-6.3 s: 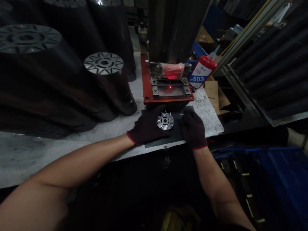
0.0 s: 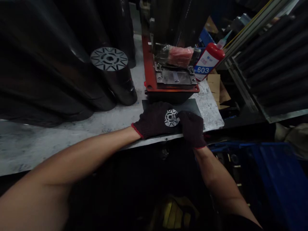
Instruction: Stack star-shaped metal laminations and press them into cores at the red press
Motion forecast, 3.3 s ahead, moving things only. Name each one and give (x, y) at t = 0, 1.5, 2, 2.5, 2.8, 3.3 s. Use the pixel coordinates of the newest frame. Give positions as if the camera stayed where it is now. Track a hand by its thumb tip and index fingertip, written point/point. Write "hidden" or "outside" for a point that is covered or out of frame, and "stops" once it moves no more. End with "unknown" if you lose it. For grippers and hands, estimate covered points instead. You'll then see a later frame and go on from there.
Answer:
small silver magnet: (176, 77) hidden (183, 114) hidden hidden hidden
small silver magnet: hidden hidden (175, 76) (175, 76) (177, 93) (180, 116)
right hand: (180, 112)/(175, 119) (171, 87)/(171, 77) (186, 114)/(179, 114) (178, 118)/(169, 116) (170, 87)/(170, 77) (183, 113)/(178, 116)

